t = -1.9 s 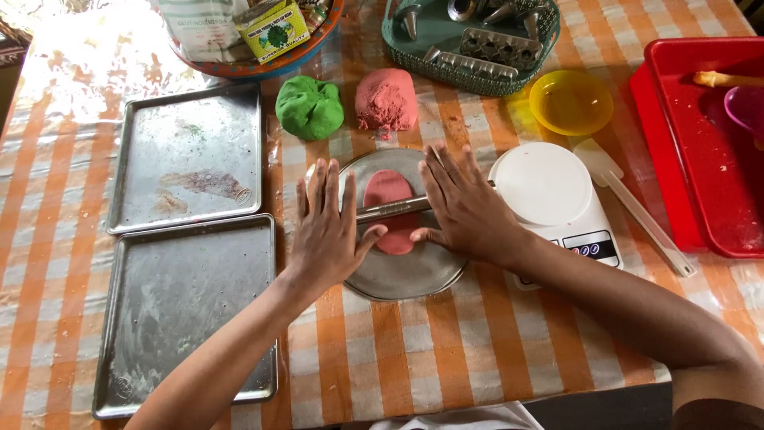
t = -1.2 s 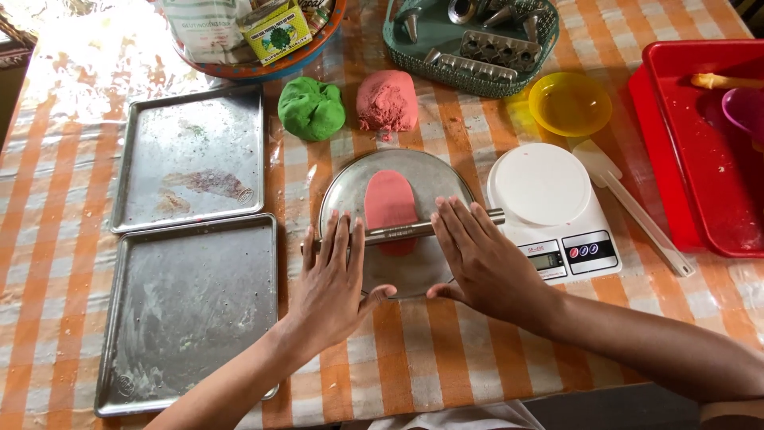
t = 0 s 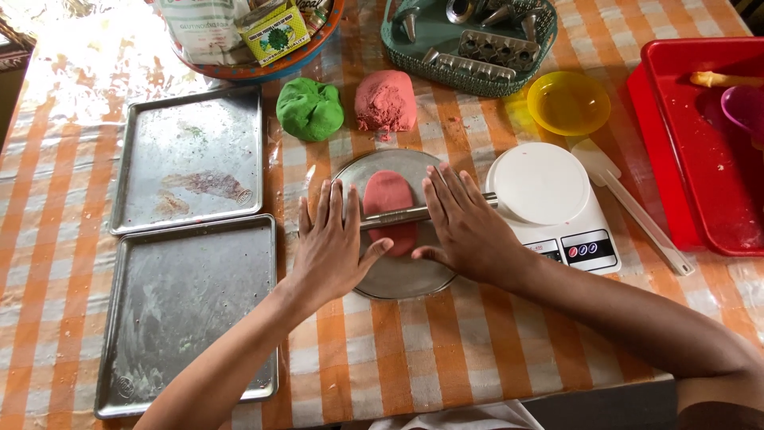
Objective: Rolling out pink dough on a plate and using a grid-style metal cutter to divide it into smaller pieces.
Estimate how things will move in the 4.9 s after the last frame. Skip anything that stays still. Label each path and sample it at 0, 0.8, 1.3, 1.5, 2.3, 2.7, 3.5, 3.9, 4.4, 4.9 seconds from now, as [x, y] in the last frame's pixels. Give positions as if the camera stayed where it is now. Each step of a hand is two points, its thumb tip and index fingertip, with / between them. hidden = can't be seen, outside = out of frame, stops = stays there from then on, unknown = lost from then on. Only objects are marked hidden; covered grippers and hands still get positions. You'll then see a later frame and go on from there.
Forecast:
metal rolling pin: [400, 216] [395, 189] [392, 178] [392, 176] [396, 194] [395, 207] [401, 239] [402, 244] [399, 222] [396, 195]
left hand: [394, 240]/[353, 191] [383, 170]/[338, 128] [377, 140]/[333, 94] [375, 135]/[333, 91] [384, 189]/[346, 141] [394, 228]/[354, 175] [395, 310]/[365, 239] [399, 323]/[365, 250] [401, 262]/[359, 206] [390, 202]/[350, 160]
right hand: [410, 261]/[425, 184] [394, 193]/[411, 129] [391, 156]/[401, 105] [391, 155]/[401, 107] [398, 212]/[406, 142] [405, 242]/[414, 169] [431, 313]/[432, 236] [431, 316]/[437, 246] [415, 273]/[426, 202] [402, 221]/[418, 154]

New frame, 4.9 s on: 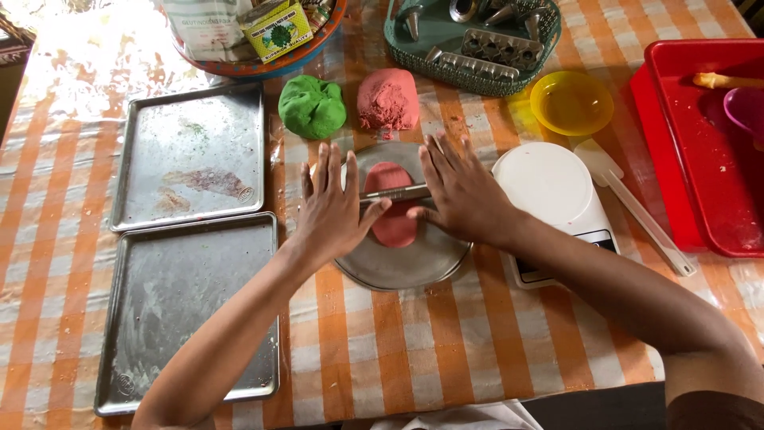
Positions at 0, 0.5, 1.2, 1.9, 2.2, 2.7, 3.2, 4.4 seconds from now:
metal rolling pin: [399, 193] [395, 176] [394, 177] [403, 223] [403, 206] [402, 192] [403, 215] [405, 242]
flat oval of pink dough: [392, 204] [391, 200] [389, 200] [399, 239] stops
round steel plate: [399, 216] [398, 212] [397, 212] [406, 250] stops
left hand: [392, 200]/[352, 158] [388, 158]/[347, 113] [385, 214]/[354, 166] [398, 274]/[365, 216] [395, 231]/[362, 185] [392, 194]/[356, 154] [399, 256]/[359, 199] [395, 296]/[360, 227]
right hand: [405, 220]/[421, 152] [396, 176]/[411, 121] [414, 220]/[423, 160] [428, 287]/[436, 215] [419, 247]/[431, 177] [411, 205]/[427, 149] [424, 272]/[432, 194] [430, 302]/[439, 219]

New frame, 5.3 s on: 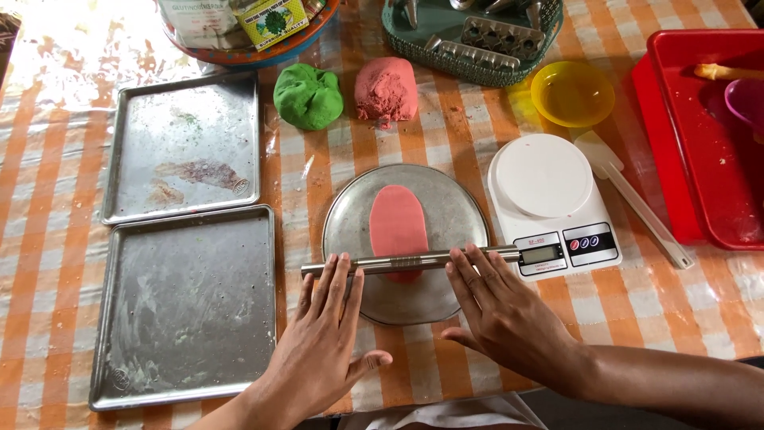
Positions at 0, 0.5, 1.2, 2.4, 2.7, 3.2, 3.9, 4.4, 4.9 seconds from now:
metal rolling pin: [409, 262] [409, 256] [403, 227] [400, 204] [397, 193] [399, 188] [396, 164] [395, 168] [398, 187]
flat oval of pink dough: [399, 233] [398, 233] [398, 233] [396, 211] [393, 201] stops
round steel plate: [406, 244] [406, 244] [406, 244] [402, 223] [400, 213] stops
left hand: [395, 358]/[361, 271] [400, 329]/[362, 252] [398, 252]/[360, 203] [394, 301]/[360, 198] [391, 290]/[354, 197] [394, 286]/[354, 190] [386, 195]/[347, 140] [386, 207]/[345, 149] [390, 257]/[349, 188]
right hand: [439, 337]/[448, 265] [432, 330]/[446, 251] [419, 273]/[434, 192] [442, 288]/[435, 198] [443, 278]/[433, 190] [431, 269]/[430, 185] [406, 192]/[420, 131] [412, 202]/[424, 139] [425, 255]/[431, 180]

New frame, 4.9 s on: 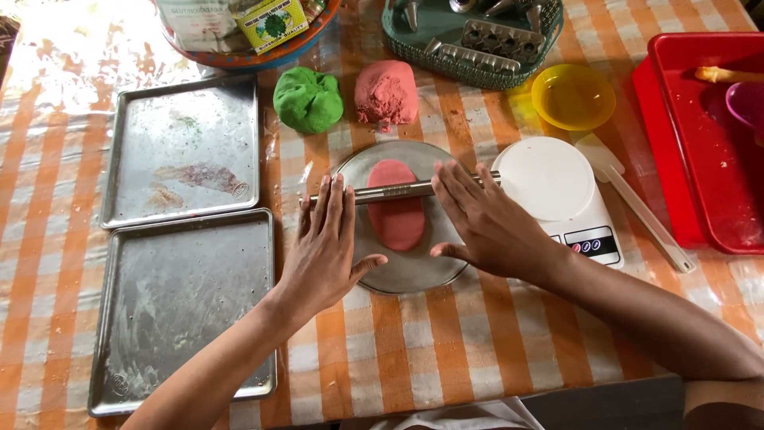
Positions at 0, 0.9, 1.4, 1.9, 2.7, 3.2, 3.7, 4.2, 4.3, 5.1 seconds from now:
metal rolling pin: [400, 191] [401, 204] [402, 218] [404, 222] [408, 241] [403, 222] [400, 204] [400, 202] [400, 200] [396, 177]
left hand: [392, 262]/[351, 192] [390, 257]/[351, 190] [393, 280]/[345, 212] [386, 267]/[341, 206] [387, 315]/[346, 241] [393, 263]/[342, 209] [386, 224]/[342, 177] [399, 257]/[352, 193] [398, 248]/[352, 188] [385, 195]/[344, 154]
right hand: [427, 260]/[434, 185] [424, 252]/[435, 180] [429, 288]/[440, 205] [432, 278]/[443, 199] [442, 315]/[449, 232] [428, 280]/[442, 199] [421, 228]/[435, 163] [426, 249]/[437, 178] [424, 243]/[435, 173] [406, 191]/[427, 137]

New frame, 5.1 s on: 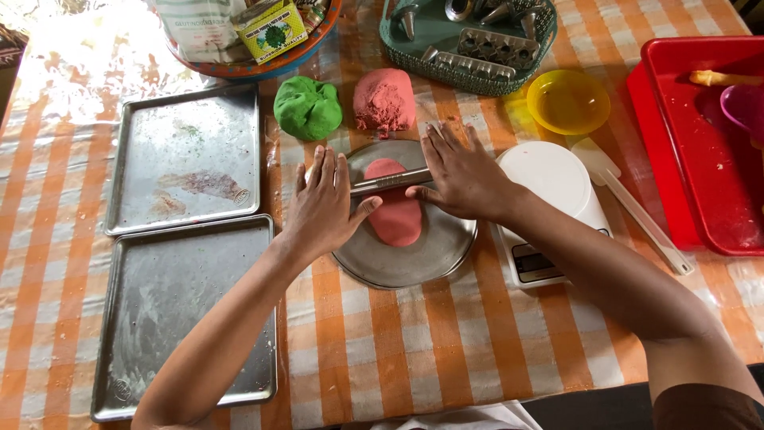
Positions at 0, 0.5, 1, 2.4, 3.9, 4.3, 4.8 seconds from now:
metal rolling pin: [394, 182] [396, 192] [396, 193] [396, 188] [401, 224] [401, 228] [399, 209]
flat oval of pink dough: [392, 202] [392, 218] [392, 219] [393, 220] [395, 230] [396, 232] [394, 218]
round steel plate: [399, 214] [400, 228] [401, 236] [401, 236] [401, 236] [401, 236] [400, 229]
left hand: [383, 199]/[343, 160] [380, 200]/[353, 169] [388, 232]/[354, 180] [387, 238]/[354, 183] [399, 284]/[365, 217] [401, 275]/[363, 205] [389, 239]/[355, 179]
right hand: [404, 195]/[424, 142] [406, 198]/[429, 163] [417, 244]/[428, 178] [422, 241]/[433, 177] [424, 285]/[431, 207] [420, 276]/[433, 191] [412, 237]/[425, 161]

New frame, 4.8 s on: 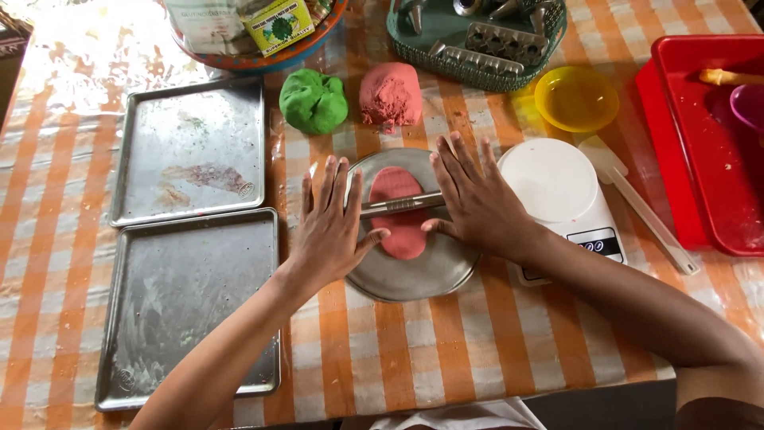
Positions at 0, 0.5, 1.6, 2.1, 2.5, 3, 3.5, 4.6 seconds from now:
metal rolling pin: [403, 204] [405, 217] [411, 243] [412, 249] [407, 228] [403, 204] [402, 199] [399, 166]
left hand: [393, 234]/[360, 173] [403, 275]/[361, 205] [404, 318]/[362, 238] [404, 329]/[366, 250] [406, 275]/[360, 210] [398, 211]/[355, 165] [399, 231]/[354, 177] [386, 155]/[347, 106]
right hand: [416, 232]/[431, 156] [426, 277]/[438, 197] [430, 318]/[445, 231] [432, 324]/[443, 235] [419, 278]/[439, 197] [412, 221]/[431, 159] [419, 234]/[436, 164] [405, 153]/[425, 99]

